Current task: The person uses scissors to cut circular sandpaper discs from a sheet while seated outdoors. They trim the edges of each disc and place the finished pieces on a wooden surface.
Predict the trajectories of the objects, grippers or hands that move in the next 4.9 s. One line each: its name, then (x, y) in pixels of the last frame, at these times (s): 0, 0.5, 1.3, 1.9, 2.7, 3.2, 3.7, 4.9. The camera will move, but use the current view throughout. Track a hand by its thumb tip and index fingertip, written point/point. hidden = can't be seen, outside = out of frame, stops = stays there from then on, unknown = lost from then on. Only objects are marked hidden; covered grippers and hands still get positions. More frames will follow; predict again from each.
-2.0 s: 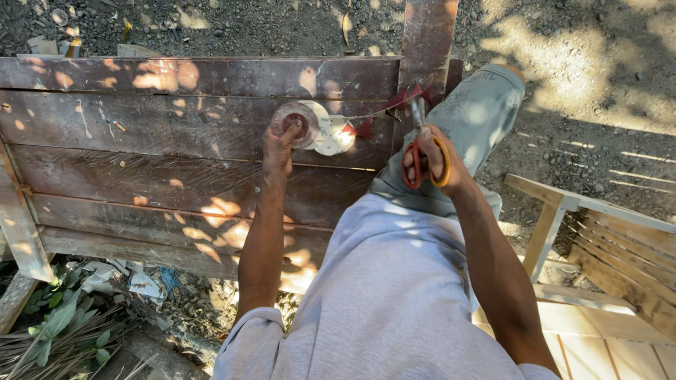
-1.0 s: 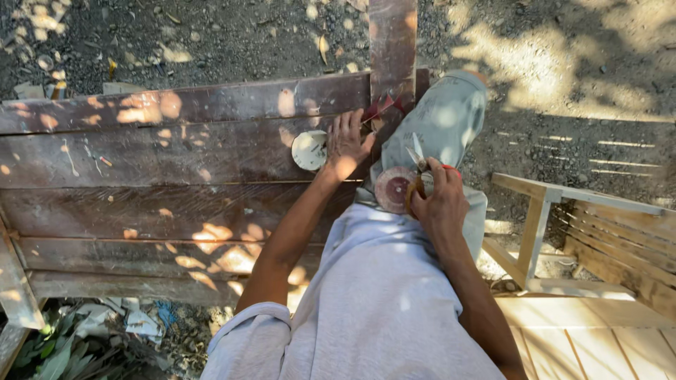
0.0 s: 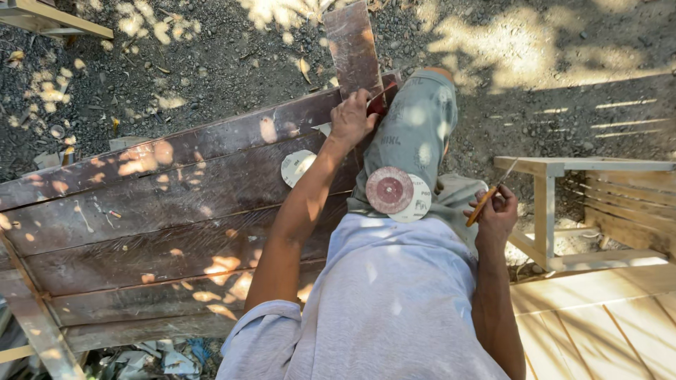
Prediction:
orange and red handled scissors: (489, 195) (492, 199) (487, 203) (488, 205) (434, 178) (418, 164) (440, 172) (424, 184)
round reddish backing pad: (389, 190) (389, 190) (389, 190) (389, 190) (337, 149) (326, 142) (268, 135) (311, 119)
red sandpaper disc with white printed back: (410, 198) (410, 198) (410, 198) (410, 198) (410, 198) (386, 168) (408, 179) (390, 188)
red and white sandpaper offcuts: (367, 109) (369, 103) (341, 60) (362, 38) (344, 61) stops
left hand: (376, 115)/(366, 97) (376, 114)/(372, 100) (350, 49)/(341, 40) (362, 52)/(352, 38) (321, 159)/(317, 152) (311, 156)/(307, 146) (263, 141)/(261, 140) (396, 198)/(385, 168)
right hand: (482, 192)/(496, 184) (484, 194)/(498, 188) (474, 197)/(483, 193) (474, 196)/(484, 191) (418, 184)/(434, 169) (401, 173)/(417, 151) (422, 180)/(437, 164) (411, 193)/(427, 170)

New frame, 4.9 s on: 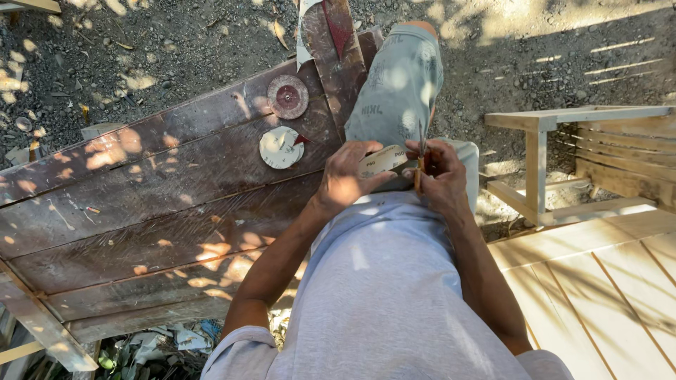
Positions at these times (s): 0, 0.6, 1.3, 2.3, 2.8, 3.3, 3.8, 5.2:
orange and red handled scissors: (420, 158) (427, 147) (425, 147) (409, 140) (413, 134) (409, 134) (430, 137) (416, 157)
red sandpaper disc with white printed back: (384, 163) (386, 164) (387, 163) (381, 163) (385, 158) (383, 158) (381, 142) (368, 135)
left hand: (390, 177)/(376, 146) (384, 171)/(384, 153) (382, 161)/(385, 146) (385, 162)/(386, 143) (391, 173)/(384, 145) (390, 170)/(385, 146) (386, 154)/(382, 139) (404, 161)/(405, 145)
right hand: (406, 169)/(422, 142) (409, 158)/(423, 139) (407, 155)/(420, 136) (396, 151)/(406, 131) (401, 144)/(410, 125) (397, 145)/(407, 120) (411, 144)/(426, 120) (401, 156)/(423, 141)

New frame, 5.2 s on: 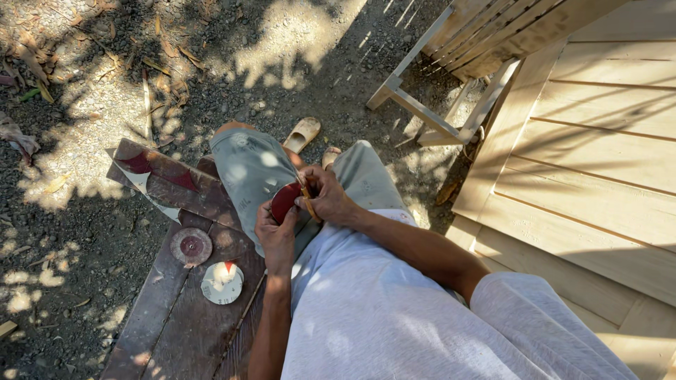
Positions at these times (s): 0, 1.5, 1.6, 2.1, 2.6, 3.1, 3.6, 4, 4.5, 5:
orange and red handled scissors: (305, 193) (301, 216) (302, 217) (296, 197) (278, 210) (280, 207) stops
red sandpaper disc with white printed back: (285, 202) (217, 188) (215, 187) (239, 158) (239, 184) (248, 185) (246, 186) stops
left hand: (293, 207)/(285, 197) (221, 198)/(222, 192) (220, 195)/(221, 189) (236, 170)/(237, 165) (239, 195)/(236, 192) (248, 196)/(244, 192) (246, 198)/(243, 195) stops
right hand: (296, 203)/(297, 180) (292, 234)/(287, 203) (293, 235)/(286, 205) (288, 215)/(280, 188) (264, 225)/(261, 199) (266, 225)/(267, 201) (264, 224)/(271, 202) (261, 224)/(265, 199) (261, 222)/(270, 202) (264, 223)/(270, 201)

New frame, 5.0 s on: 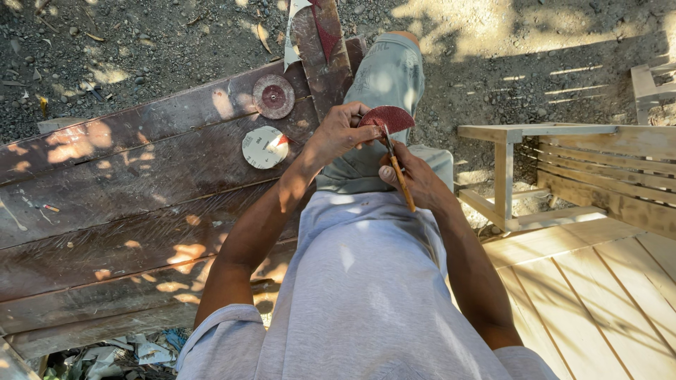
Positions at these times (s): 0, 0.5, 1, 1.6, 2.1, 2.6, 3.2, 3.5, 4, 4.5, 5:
red sandpaper disc with white printed back: (387, 120) (385, 120) (384, 120) (384, 121) (379, 125) (368, 104) (378, 118) (377, 118) (375, 120) (374, 119) (377, 110)
left hand: (379, 129)/(376, 122) (379, 130)/(376, 122) (378, 129)/(374, 115) (377, 130)/(370, 115) (374, 129)/(369, 123) (362, 109)/(361, 98) (372, 121)/(372, 112) (371, 122)/(371, 114) (370, 124)/(369, 117) (369, 126)/(369, 118) (363, 128)/(360, 95)
right hand: (382, 169)/(382, 150) (379, 168)/(382, 143) (375, 164)/(379, 148) (375, 166)/(379, 152) (374, 170)/(379, 153) (383, 181)/(385, 149) (377, 164)/(374, 136) (374, 163)/(373, 139) (373, 161)/(373, 147) (367, 156)/(371, 147) (391, 175)/(380, 149)

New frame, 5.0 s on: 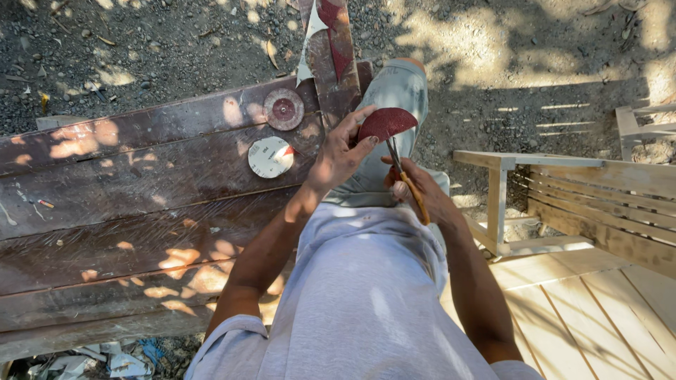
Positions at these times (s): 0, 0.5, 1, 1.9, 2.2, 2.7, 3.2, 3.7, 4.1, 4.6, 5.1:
orange and red handled scissors: (405, 177) (407, 178) (406, 183) (405, 182) (403, 181) (399, 185) (450, 198) (409, 166) (426, 170) (428, 178) (409, 186)
red sandpaper disc with white printed back: (387, 125) (392, 140) (392, 148) (392, 146) (392, 147) (388, 151) (369, 151) (378, 164) (378, 165) (384, 164) (372, 145)
left hand: (373, 140)/(370, 109) (376, 148)/(388, 117) (380, 155)/(393, 123) (378, 153)/(393, 122) (377, 154)/(391, 124) (376, 158)/(390, 132) (362, 147)/(376, 133) (379, 161)/(380, 139) (363, 160)/(372, 134) (380, 139)/(384, 142) (366, 121)/(361, 109)
right hand: (398, 187)/(385, 162) (401, 189)/(387, 163) (396, 195)/(390, 168) (399, 194)/(399, 187) (395, 191)/(391, 176) (388, 195)/(387, 182) (431, 195)/(425, 179) (388, 184)/(394, 154) (407, 170)/(412, 154) (407, 169)/(421, 156) (390, 187)/(395, 172)

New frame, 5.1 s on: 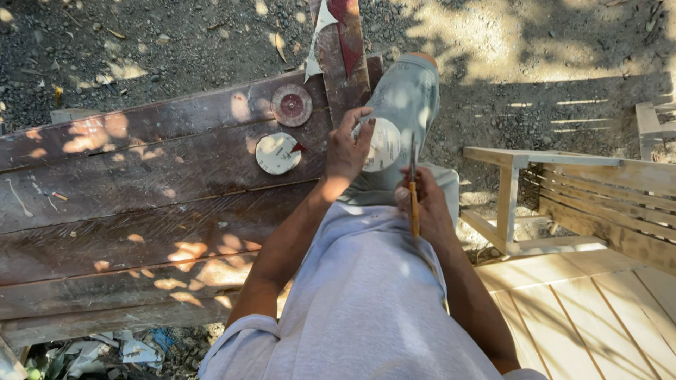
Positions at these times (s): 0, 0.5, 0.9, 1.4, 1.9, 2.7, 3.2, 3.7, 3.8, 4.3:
orange and red handled scissors: (413, 187) (391, 190) (391, 185) (388, 182) (387, 189) (413, 158) (380, 190) (380, 178) stops
red sandpaper disc with white printed back: (377, 145) (385, 143) (388, 146) (384, 144) (369, 141) (382, 165) (373, 128) (374, 138) stops
left hand: (371, 120)/(366, 108) (378, 124)/(374, 111) (377, 129)/(375, 117) (373, 128)/(371, 117) (358, 118)/(361, 115) (392, 152)/(384, 147) (368, 112)/(361, 115) (372, 126)/(362, 129) (369, 126)/(361, 131) (362, 124)/(357, 134)
right hand: (394, 187)/(399, 172) (381, 187)/(373, 184) (376, 185)/(373, 178) (372, 181)/(373, 182) (375, 193)/(376, 188) (398, 163)/(409, 139) (369, 190)/(364, 185) (369, 173)/(363, 179) (372, 169)/(365, 175) (363, 176)/(364, 174)

